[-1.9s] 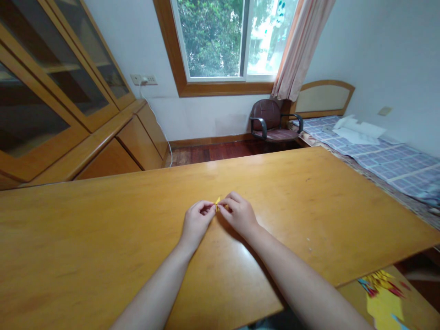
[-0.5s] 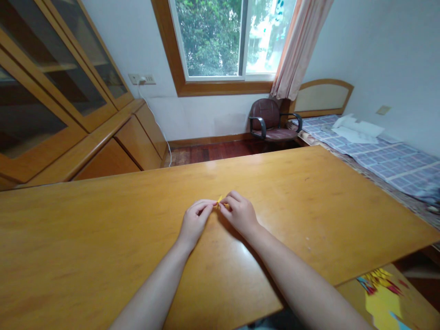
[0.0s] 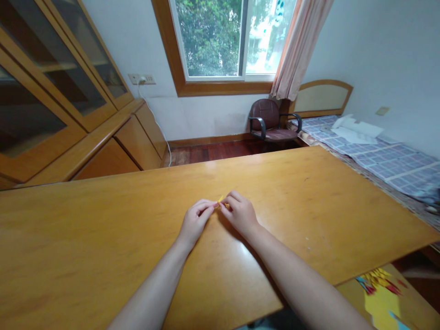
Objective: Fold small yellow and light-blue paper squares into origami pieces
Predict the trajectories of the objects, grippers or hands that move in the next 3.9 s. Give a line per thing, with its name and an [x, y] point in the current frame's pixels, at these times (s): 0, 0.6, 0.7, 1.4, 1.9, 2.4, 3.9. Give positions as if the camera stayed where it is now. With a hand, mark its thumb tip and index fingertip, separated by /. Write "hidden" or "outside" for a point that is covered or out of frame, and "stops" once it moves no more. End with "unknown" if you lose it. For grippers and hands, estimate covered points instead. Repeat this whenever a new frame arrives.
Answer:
left hand: [214, 207]/[219, 208] [213, 205]/[217, 206] [214, 205]/[216, 206] [213, 205]/[215, 206] [210, 203]/[211, 203] [209, 201]/[208, 201] [214, 206]/[214, 205]

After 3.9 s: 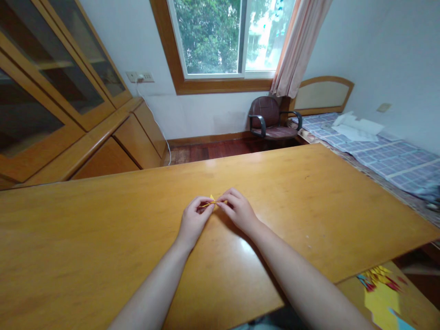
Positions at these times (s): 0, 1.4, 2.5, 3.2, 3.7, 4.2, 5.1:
left hand: [214, 204]/[213, 204] [215, 206]/[215, 207] [214, 205]/[215, 205] [216, 207]/[211, 195] [213, 205]/[209, 198] [213, 203]/[212, 203] [212, 203]/[212, 204]
right hand: [219, 203]/[217, 204] [219, 202]/[220, 207] [218, 202]/[220, 204] [222, 198]/[222, 199] [224, 194]/[224, 196] [224, 195]/[222, 197] [219, 202]/[218, 203]

